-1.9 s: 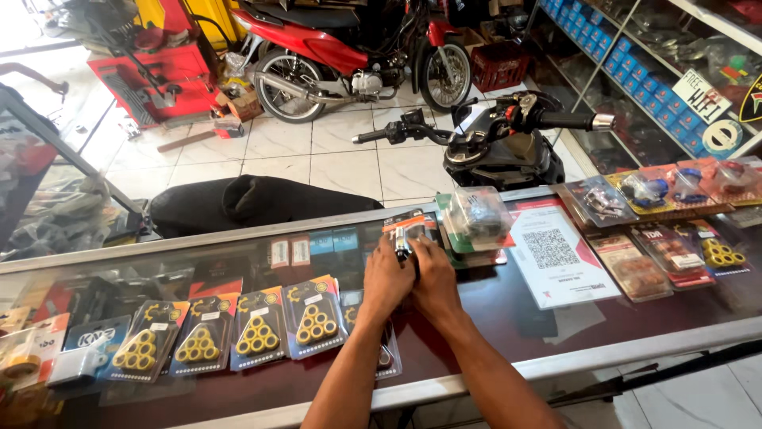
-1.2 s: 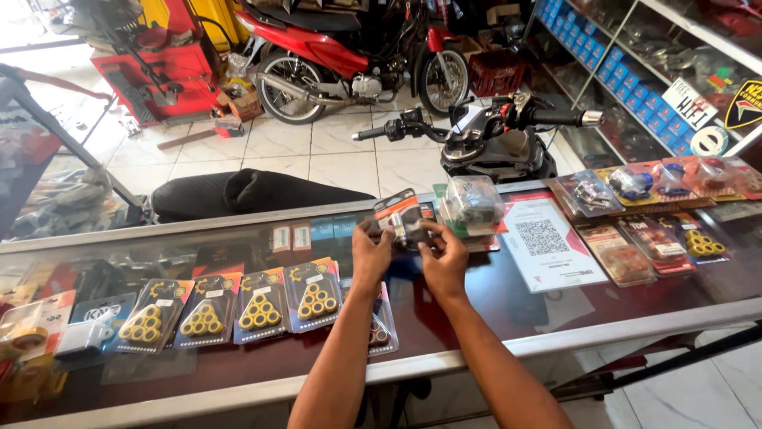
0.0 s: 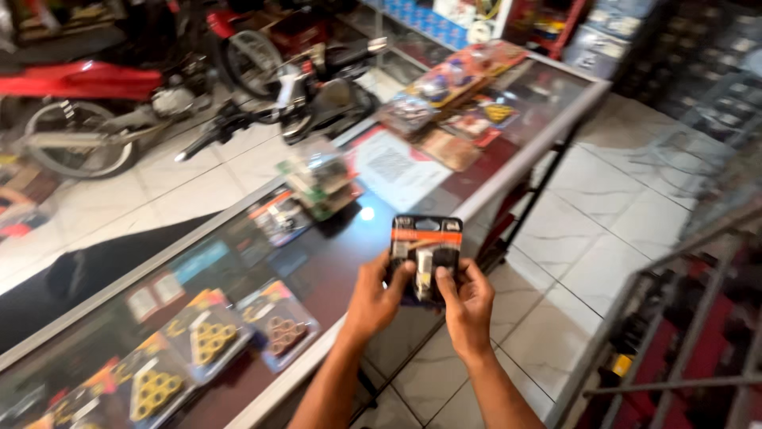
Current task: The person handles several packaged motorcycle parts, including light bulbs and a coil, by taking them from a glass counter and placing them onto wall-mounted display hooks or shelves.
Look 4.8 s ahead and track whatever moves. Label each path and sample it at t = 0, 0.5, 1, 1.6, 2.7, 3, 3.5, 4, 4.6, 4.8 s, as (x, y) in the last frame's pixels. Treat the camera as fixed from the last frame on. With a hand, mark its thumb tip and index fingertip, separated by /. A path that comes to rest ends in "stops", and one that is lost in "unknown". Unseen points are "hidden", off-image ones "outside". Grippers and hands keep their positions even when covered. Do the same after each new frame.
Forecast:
Osram LED bulb blister pack: (425, 260) (563, 310) (744, 367) outside outside outside outside outside hidden hidden
left hand: (411, 264)/(413, 257) (550, 304)/(551, 317) (732, 354)/(720, 365) outside outside outside outside unknown
right hand: (442, 270)/(439, 268) (584, 314)/(567, 309) outside/(748, 366) outside outside outside outside unknown

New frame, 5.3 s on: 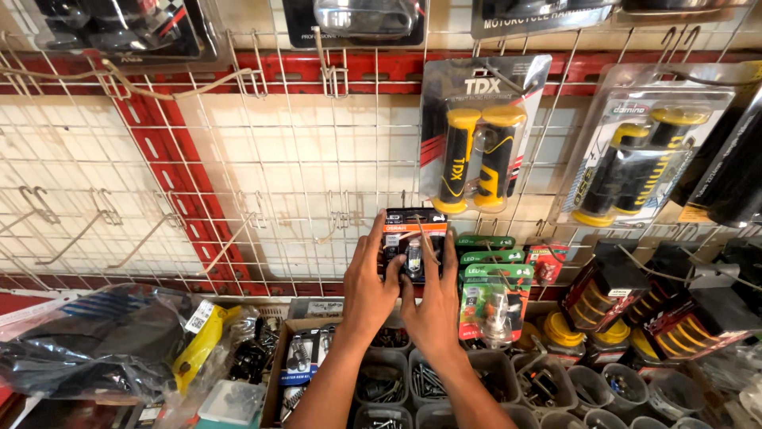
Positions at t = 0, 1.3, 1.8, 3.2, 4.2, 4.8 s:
left hand: (399, 259)/(380, 211) (392, 306)/(368, 262) (383, 390)/(369, 341) unknown
right hand: (406, 279)/(426, 232) (404, 336)/(419, 287) (400, 410)/(388, 353) outside unknown

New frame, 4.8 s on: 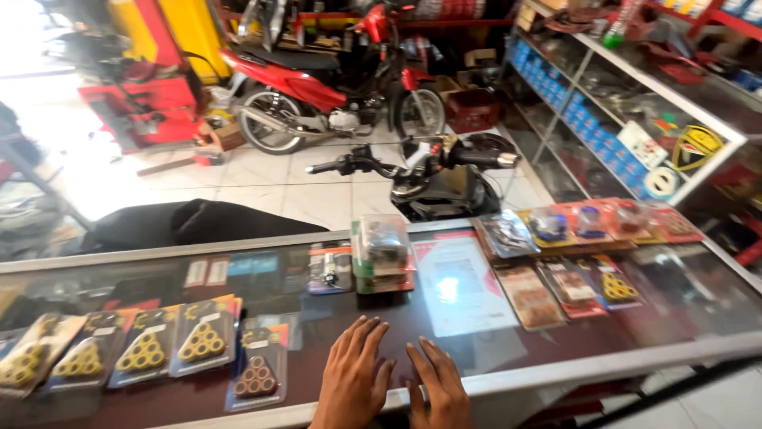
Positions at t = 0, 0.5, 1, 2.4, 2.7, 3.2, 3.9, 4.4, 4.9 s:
Osram LED bulb blister pack: (330, 267) (330, 267) (325, 278) (327, 311) (376, 341) (412, 405) outside outside outside
left hand: (390, 363)/(383, 325) (315, 316)/(304, 293) (315, 287)/(305, 284) (307, 314)/(301, 309) (358, 347)/(363, 343) (394, 399)/(417, 391) outside outside outside
right hand: (410, 379)/(412, 346) (330, 342)/(321, 308) (315, 320)/(313, 287) (338, 323)/(341, 304) (396, 346)/(391, 344) (433, 414)/(422, 415) outside outside outside

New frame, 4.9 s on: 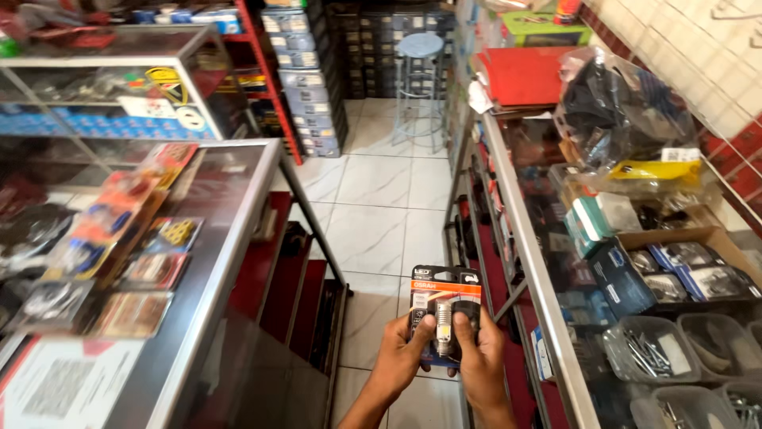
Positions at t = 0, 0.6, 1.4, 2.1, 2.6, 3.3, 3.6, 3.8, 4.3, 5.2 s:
Osram LED bulb blister pack: (444, 316) (463, 243) (610, 298) outside outside outside outside outside outside outside
left hand: (431, 317)/(436, 337) (452, 246)/(454, 267) (576, 283)/(566, 300) outside outside outside outside outside outside outside
right hand: (460, 315)/(449, 312) (478, 249)/(473, 243) (632, 327)/(630, 317) outside outside outside outside outside outside outside

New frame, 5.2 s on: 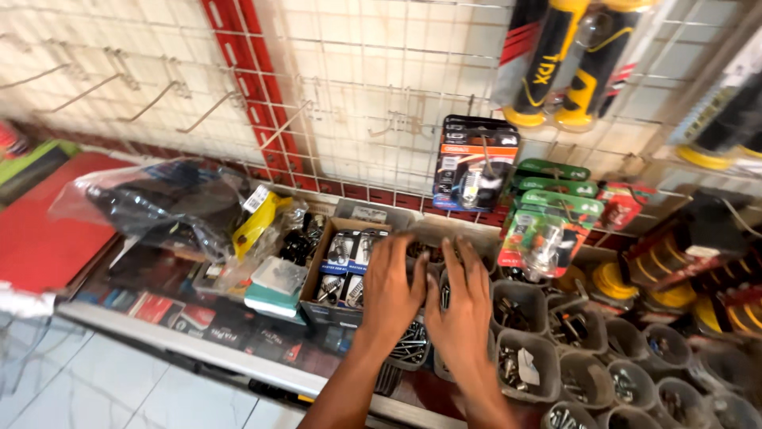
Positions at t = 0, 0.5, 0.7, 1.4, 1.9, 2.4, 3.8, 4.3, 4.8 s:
left hand: (423, 255)/(412, 236) (384, 316)/(373, 290) (359, 344)/(343, 322) outside outside unknown
right hand: (434, 280)/(448, 240) (398, 333)/(400, 287) (377, 355)/(372, 310) outside outside outside unknown

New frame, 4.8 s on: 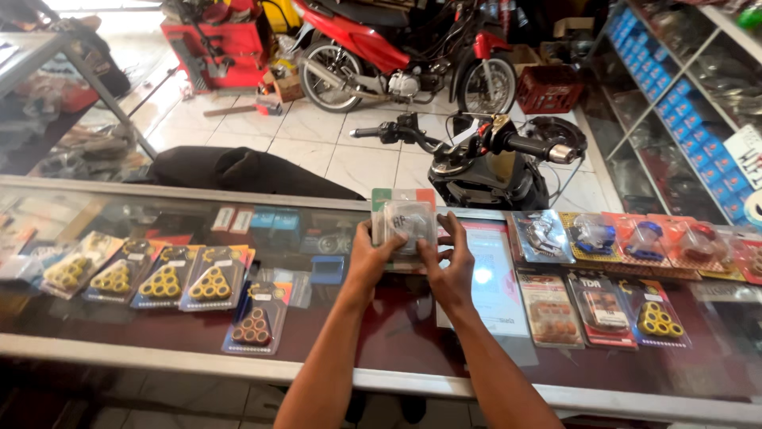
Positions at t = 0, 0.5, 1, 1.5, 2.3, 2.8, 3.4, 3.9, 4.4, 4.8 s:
coil in green-white-red blister pack: (405, 226) (477, 283) (577, 399) outside outside hidden hidden hidden hidden hidden
left hand: (402, 236)/(380, 222) (472, 283)/(451, 256) (559, 407)/(534, 337) (596, 406)/(603, 421) outside outside unknown
right hand: (423, 243)/(449, 215) (486, 304)/(523, 277) outside/(613, 402) outside outside outside unknown

